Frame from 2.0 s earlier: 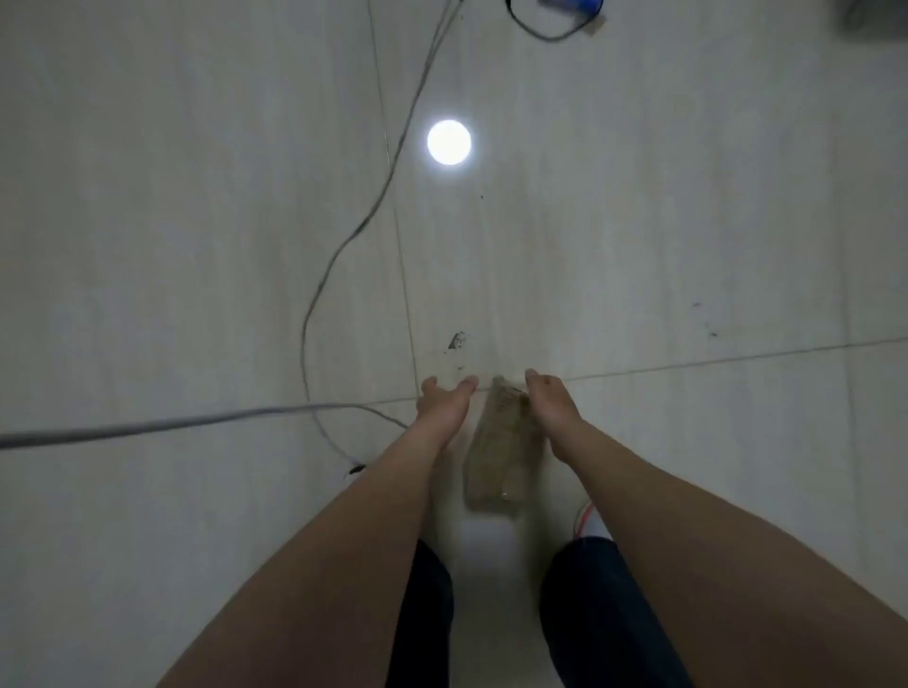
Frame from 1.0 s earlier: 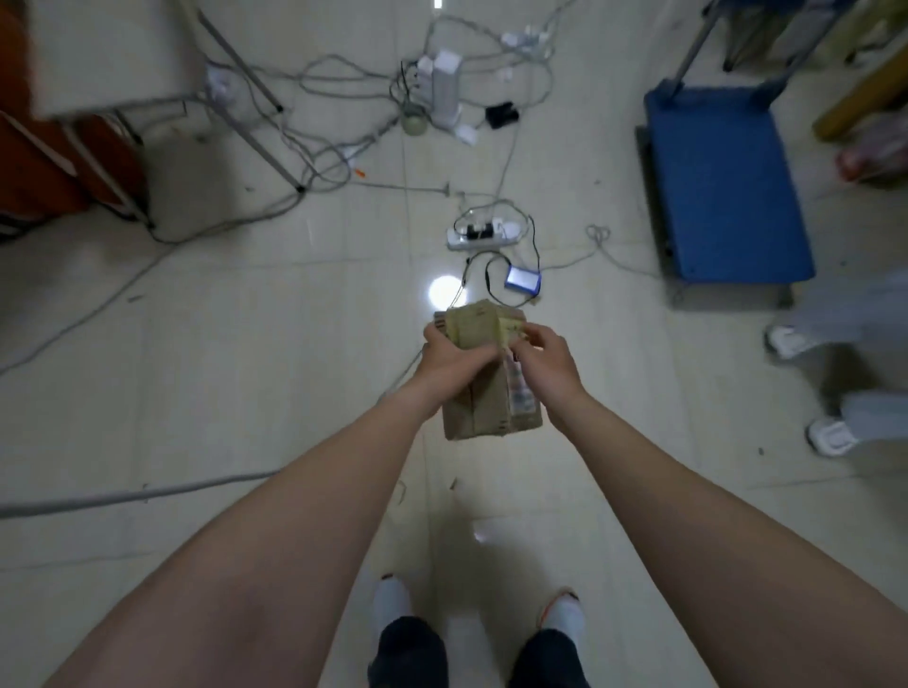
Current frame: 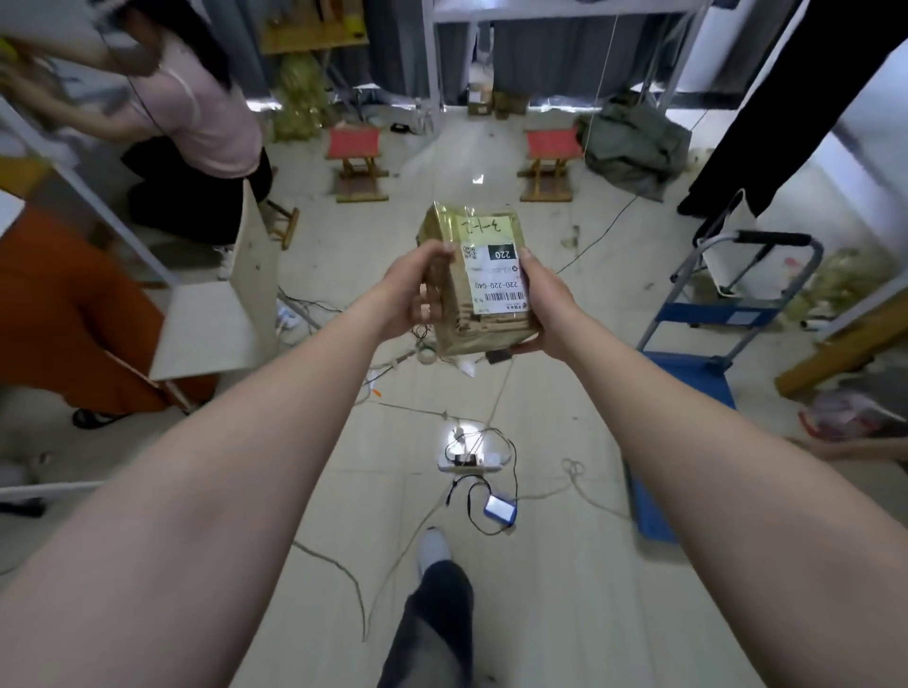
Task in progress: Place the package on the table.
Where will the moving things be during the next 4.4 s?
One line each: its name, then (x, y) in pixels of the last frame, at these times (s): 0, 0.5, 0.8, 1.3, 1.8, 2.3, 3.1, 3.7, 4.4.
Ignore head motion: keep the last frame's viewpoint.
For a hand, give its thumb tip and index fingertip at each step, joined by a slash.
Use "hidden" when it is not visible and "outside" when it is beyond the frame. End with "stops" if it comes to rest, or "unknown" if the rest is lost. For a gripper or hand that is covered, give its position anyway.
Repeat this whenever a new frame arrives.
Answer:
small cardboard package with shipping label: (480, 281) (493, 113) (518, 75) (517, 13) outside outside outside outside outside
left hand: (454, 253)/(458, 265) (471, 92)/(474, 108) (498, 58)/(498, 74) outside/(496, 16) outside outside outside outside outside
right hand: (518, 246)/(493, 281) (526, 104)/(510, 132) (540, 68)/(522, 92) (531, 9)/(515, 36) outside outside outside outside outside

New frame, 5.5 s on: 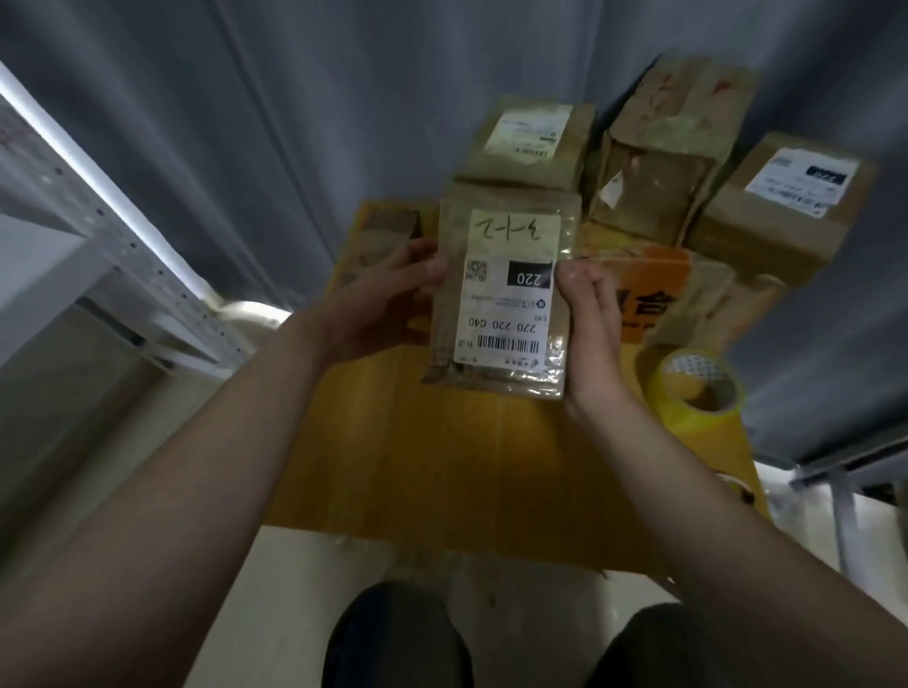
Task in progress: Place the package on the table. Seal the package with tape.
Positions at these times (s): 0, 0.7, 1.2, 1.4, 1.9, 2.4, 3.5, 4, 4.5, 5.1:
small cardboard package with shipping label: (504, 294) (504, 454) (524, 438) (517, 387) (502, 410) (505, 428) (519, 432) stops
yellow roll of packing tape: (695, 390) (695, 390) (695, 390) (695, 390) (695, 390) (686, 393) (503, 507) (485, 586) (452, 629) (444, 588)
left hand: (454, 276)/(450, 260) (541, 521)/(423, 433) (450, 529)/(402, 385) (449, 422)/(433, 378) (450, 417)/(446, 424) (456, 428)/(423, 434) (531, 584)/(544, 585) (525, 590)/(477, 565) (482, 586)/(481, 611) (483, 539)/(465, 522)
right hand: (552, 269)/(555, 276) (479, 604)/(540, 455) (744, 453)/(566, 477) (692, 387)/(578, 393) (568, 387)/(572, 378) (710, 427)/(696, 413) (544, 492)/(538, 469) (545, 410)/(544, 422) (482, 326)/(482, 323) (461, 327)/(466, 330)

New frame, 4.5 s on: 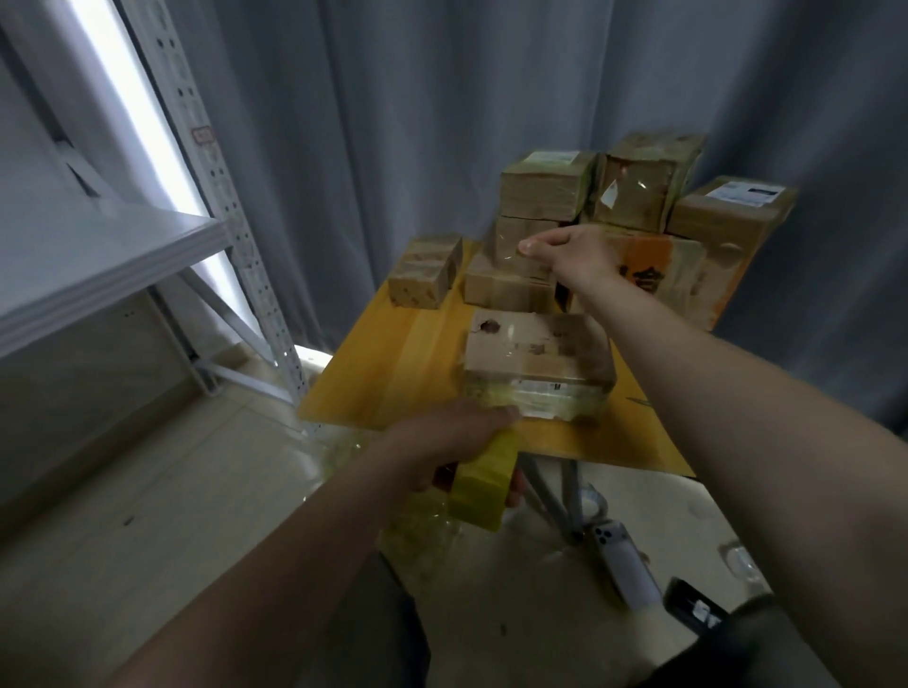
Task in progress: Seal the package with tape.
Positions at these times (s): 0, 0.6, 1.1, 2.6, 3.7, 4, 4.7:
small cardboard package with shipping label: (538, 363) (538, 363) (538, 363) (544, 370) (562, 379) (569, 382) (561, 383)
yellow roll of packing tape: (485, 478) (475, 460) (484, 463) (495, 471) (552, 500) (552, 493) (557, 505)
left hand: (516, 411)/(512, 451) (516, 390)/(497, 410) (505, 405)/(504, 424) (521, 407)/(516, 439) (570, 471)/(556, 462) (502, 432)/(524, 354) (528, 443)/(519, 376)
right hand: (519, 242)/(519, 243) (498, 278)/(502, 280) (506, 291)/(532, 287) (473, 318)/(497, 345) (544, 443)/(531, 458) (545, 444)/(533, 469) (551, 463)/(546, 499)

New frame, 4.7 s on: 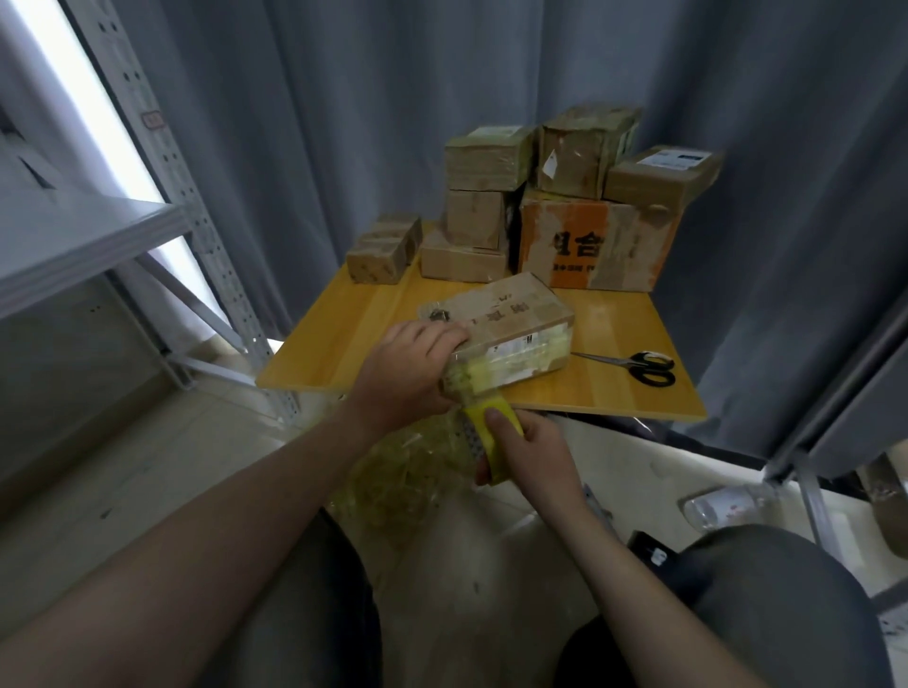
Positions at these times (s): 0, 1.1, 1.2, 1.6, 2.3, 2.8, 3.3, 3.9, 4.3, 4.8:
small cardboard package with shipping label: (499, 336) (484, 311) (483, 311) (484, 310) (478, 319) (469, 313) (489, 313) (489, 315) (485, 318) (475, 308)
yellow roll of packing tape: (490, 438) (483, 371) (483, 370) (486, 364) (440, 283) (492, 327) (504, 360) (503, 360) (492, 324) (507, 300)
left hand: (469, 391)/(460, 331) (456, 329)/(458, 280) (454, 328)/(467, 286) (452, 318)/(481, 294) (467, 358)/(407, 265) (478, 346)/(418, 260) (474, 351)/(441, 278) (472, 340)/(485, 301) (459, 322)/(473, 302) (467, 316)/(460, 272)
right hand: (489, 407)/(486, 439) (484, 326)/(483, 367) (483, 327)/(482, 367) (491, 322)/(486, 358) (446, 272)/(450, 290) (481, 269)/(496, 311) (494, 310)/(516, 343) (499, 308)/(511, 344) (498, 303)/(498, 313) (522, 279)/(505, 289)

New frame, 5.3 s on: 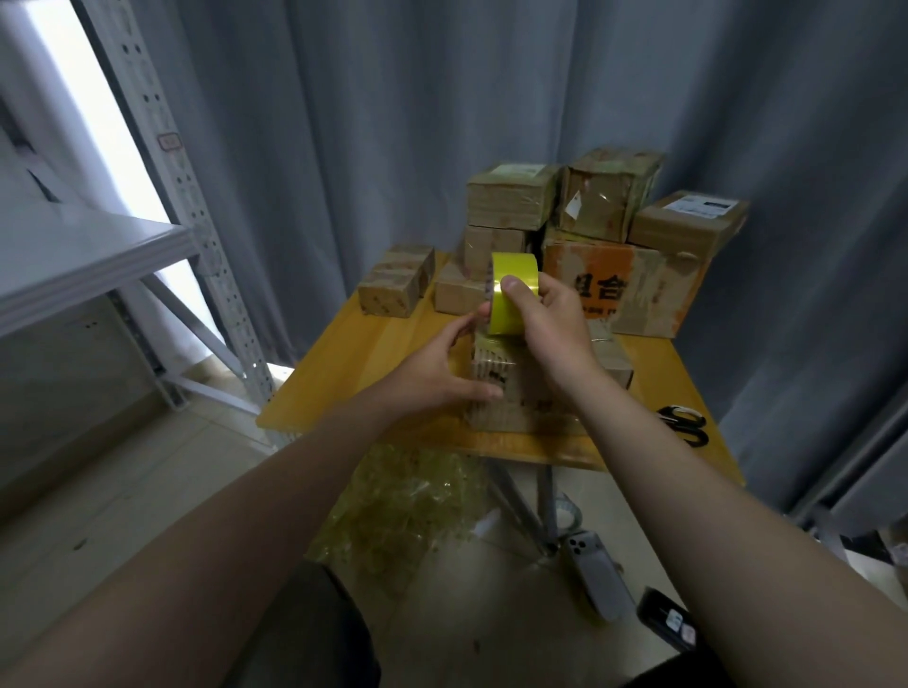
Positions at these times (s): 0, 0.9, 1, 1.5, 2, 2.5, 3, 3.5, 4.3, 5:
small cardboard package with shipping label: (536, 377) (541, 373) (543, 350) (558, 354) (558, 351) (547, 351) (505, 376) (493, 380) (511, 356) (512, 358)
yellow roll of packing tape: (514, 294) (551, 339) (554, 366) (556, 435) (544, 425) (532, 411) (475, 341) (500, 349) (524, 439) (520, 427)
left hand: (504, 391)/(479, 318) (521, 369)/(510, 311) (525, 361)/(508, 306) (522, 377)/(503, 304) (541, 344)/(504, 304) (522, 341)/(505, 321) (454, 374)/(452, 334) (498, 392)/(445, 308) (479, 416)/(454, 320) (478, 395)/(511, 358)
right hand: (508, 277)/(498, 285) (554, 292)/(539, 324) (564, 306)/(548, 347) (554, 384)/(537, 417) (532, 371)/(526, 403) (533, 359)/(523, 393) (489, 330)/(485, 352) (504, 291)/(503, 335) (502, 379)/(523, 416) (497, 366)/(501, 386)

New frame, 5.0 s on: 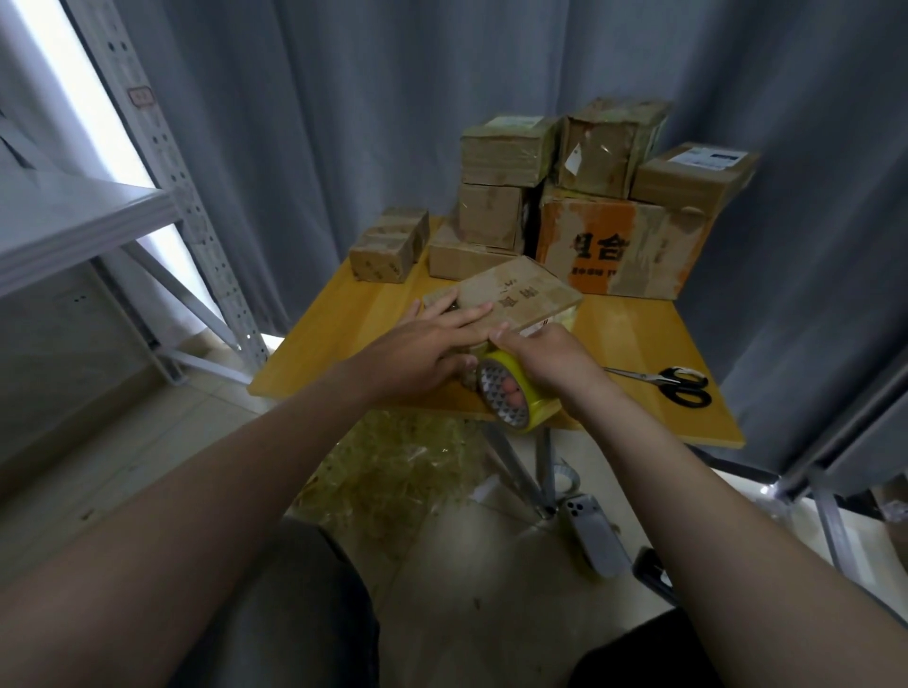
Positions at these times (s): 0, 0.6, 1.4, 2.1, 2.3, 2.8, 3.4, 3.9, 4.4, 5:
small cardboard package with shipping label: (508, 318) (506, 315) (482, 333) (497, 303) (507, 303) (513, 312) (522, 321) (522, 321) (522, 321) (479, 332)
yellow roll of packing tape: (516, 389) (528, 369) (471, 263) (514, 333) (500, 367) (496, 396) (495, 417) (496, 431) (462, 441) (385, 401)
black-handled scissors: (667, 382) (667, 382) (667, 382) (667, 382) (667, 382) (667, 382) (667, 382) (666, 380) (649, 392) (482, 305)
left hand: (473, 357)/(506, 319) (479, 310)/(483, 302) (477, 329)/(458, 283) (475, 332)/(437, 254) (456, 351)/(477, 284) (464, 339)/(475, 318) (490, 352)/(470, 407) (498, 388)/(485, 402) (493, 399)/(473, 406) (429, 354)/(401, 348)
right hand: (493, 327)/(497, 348) (528, 311)/(517, 348) (479, 225)/(476, 260) (526, 292)/(514, 322) (502, 344)/(503, 368) (495, 368)/(489, 401) (486, 398)/(477, 410) (683, 387)/(694, 392) (640, 400)/(683, 411) (478, 313)/(501, 329)

